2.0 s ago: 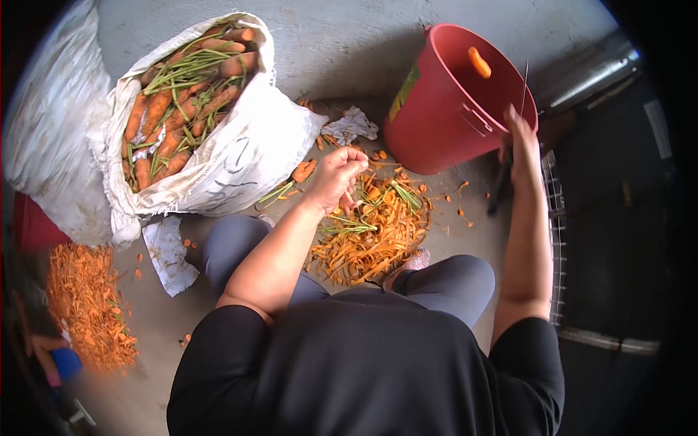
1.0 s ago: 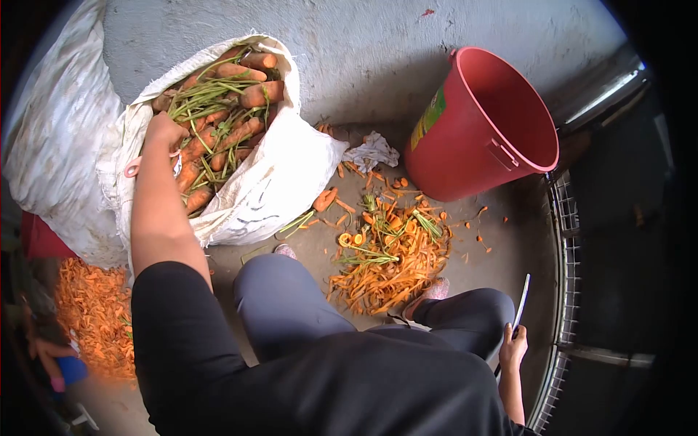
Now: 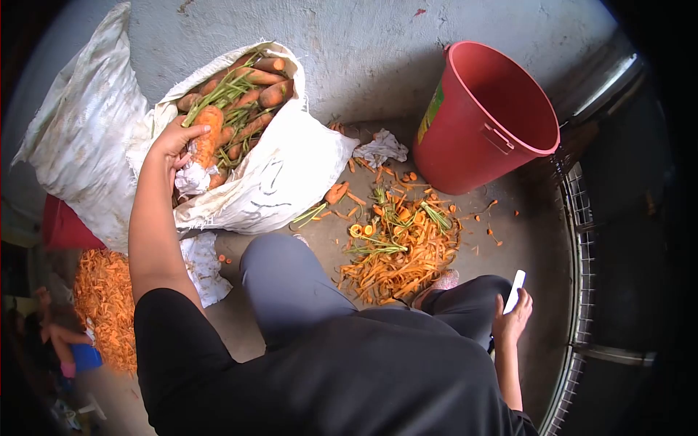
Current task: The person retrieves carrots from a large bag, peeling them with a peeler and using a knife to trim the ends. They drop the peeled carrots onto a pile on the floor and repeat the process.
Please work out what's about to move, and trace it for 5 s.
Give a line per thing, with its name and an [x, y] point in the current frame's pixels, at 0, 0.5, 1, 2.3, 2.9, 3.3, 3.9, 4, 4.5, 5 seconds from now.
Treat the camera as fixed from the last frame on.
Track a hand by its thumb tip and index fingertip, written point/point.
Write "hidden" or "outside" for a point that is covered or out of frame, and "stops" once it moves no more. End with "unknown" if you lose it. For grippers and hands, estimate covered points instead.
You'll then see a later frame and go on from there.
large carrot with green stalks: [205, 137] [321, 165] [415, 224] [388, 199] [392, 196] [441, 172] [432, 199] [432, 200] [426, 193] [427, 205]
pink Y-shaped peeler: [180, 163] [314, 210] [339, 221] [476, 220] [475, 212] [464, 201] [495, 194] [491, 186] [510, 176] [477, 192]
crumpled scrap of white paper: [193, 178] [349, 209] [451, 251] [381, 193] [379, 193] [444, 165] [447, 179] [450, 178] [470, 187] [422, 231]
left hand: [210, 123]/[202, 118] [330, 169]/[300, 147] [400, 235]/[397, 202] [377, 228]/[368, 223] [392, 228]/[384, 224] [414, 212]/[421, 207] [428, 230]/[422, 211] [426, 232]/[420, 213] [411, 225]/[402, 201] [405, 232]/[400, 212]
right hand: [502, 299]/[522, 289] [398, 204]/[402, 188] [419, 223]/[423, 207] [464, 232]/[463, 239] [466, 222]/[463, 230] [454, 196]/[447, 204] [466, 191]/[473, 200] [465, 185]/[470, 196] [472, 184]/[480, 177] [475, 207]/[478, 213]

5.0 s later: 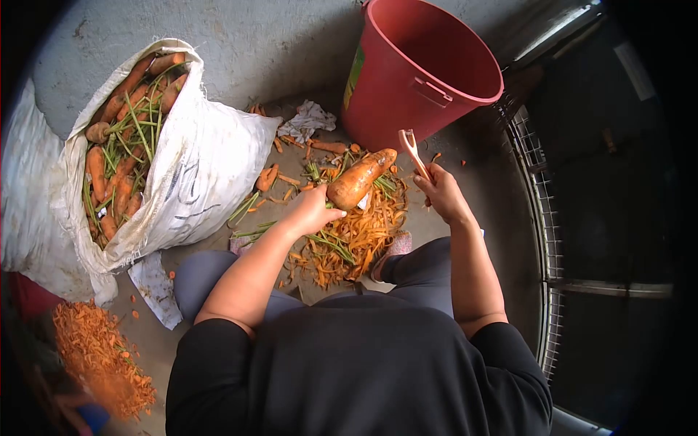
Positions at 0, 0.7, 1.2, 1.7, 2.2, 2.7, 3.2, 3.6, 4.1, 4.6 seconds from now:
large carrot with green stalks: [359, 180] [358, 179] [355, 195] [373, 210] [356, 210] [365, 221] [370, 213] [368, 225] [361, 242] [353, 238]
pink Y-shaped peeler: [414, 156] [389, 169] [355, 192] [402, 175] [385, 187] [409, 189] [436, 167] [387, 224] [424, 188] [426, 192]
left hand: [339, 215]/[330, 193] [350, 215]/[348, 204] [352, 218]/[346, 215] [347, 237]/[342, 212] [334, 243]/[323, 208] [325, 250]/[321, 225] [326, 243]/[330, 213] [352, 265]/[352, 259] [336, 281]/[335, 253] [324, 276]/[324, 247]
right hand: [415, 174]/[419, 179] [422, 155]/[424, 147] [367, 158]/[383, 165] [422, 141]/[424, 143] [415, 164]/[417, 165] [431, 176]/[431, 179] [456, 165]/[420, 178] [395, 198]/[417, 206] [435, 173]/[442, 178] [434, 178]/[446, 185]

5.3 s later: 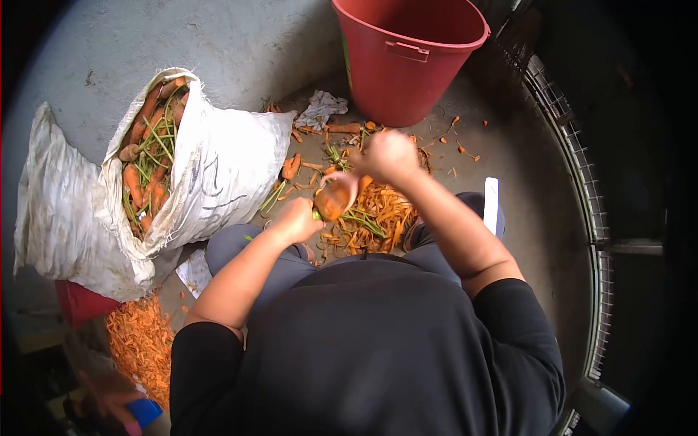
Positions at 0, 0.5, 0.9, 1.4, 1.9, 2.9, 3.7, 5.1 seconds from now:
pink Y-shaped peeler: [346, 182] [400, 148] [406, 165] [409, 148] [343, 185] [374, 162] [384, 159] [336, 196]
left hand: [321, 227]/[312, 215] [309, 225]/[302, 217] [307, 224]/[302, 216] [294, 222]/[291, 213] [316, 228]/[319, 206] [305, 223]/[307, 212] [301, 227]/[303, 206] [329, 230]/[328, 214]
right hand: [357, 153]/[377, 157] [410, 132]/[429, 137] [415, 148]/[429, 152] [415, 137]/[428, 150] [354, 163]/[371, 167] [386, 145]/[404, 151] [399, 145]/[405, 152] [356, 164]/[364, 171]

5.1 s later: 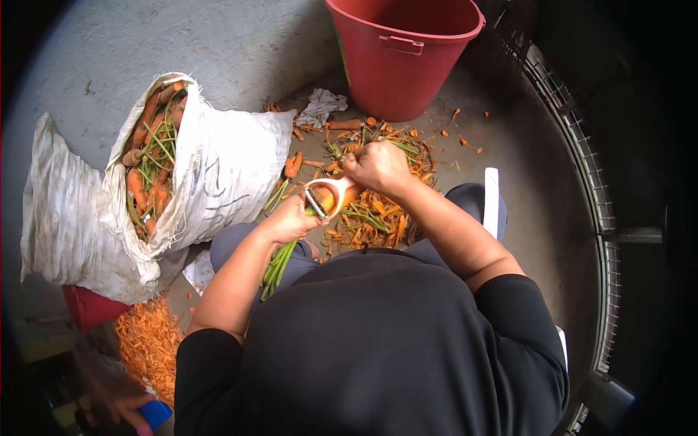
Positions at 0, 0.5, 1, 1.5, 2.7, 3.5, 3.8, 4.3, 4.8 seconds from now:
pink Y-shaped peeler: [334, 191] [377, 154] [368, 161] [382, 165] [388, 147] [384, 155] [332, 193] [340, 187] [364, 154]
left hand: [328, 225]/[326, 209] [308, 228]/[308, 206] [313, 228]/[312, 202] [307, 226]/[301, 202] [289, 219]/[286, 187] [307, 238]/[312, 214] [310, 231]/[311, 209] [310, 228]/[304, 212] [300, 224]/[297, 205]
right hand: [351, 158]/[361, 165] [395, 133]/[398, 141] [383, 145]/[397, 151] [394, 154]/[410, 154] [395, 137]/[384, 147] [398, 136]/[406, 143] [347, 160]/[358, 164] [356, 155]/[367, 163] [383, 136]/[389, 147]

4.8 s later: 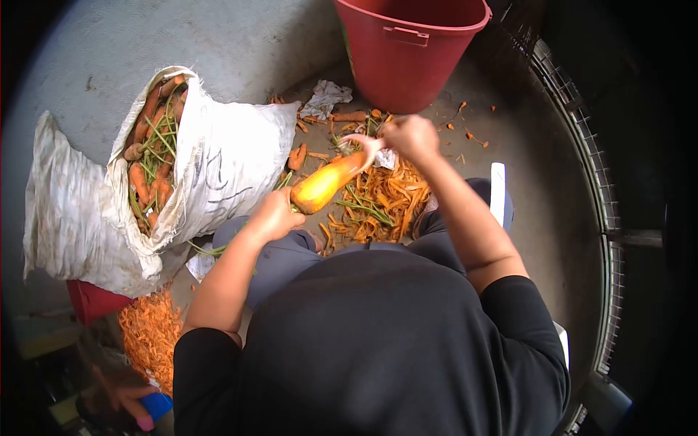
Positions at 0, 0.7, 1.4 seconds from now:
pink Y-shaped peeler: [368, 147] [347, 168] [352, 168]
right hand: [386, 129]/[393, 140] [367, 141]/[371, 150] [361, 143]/[373, 153]

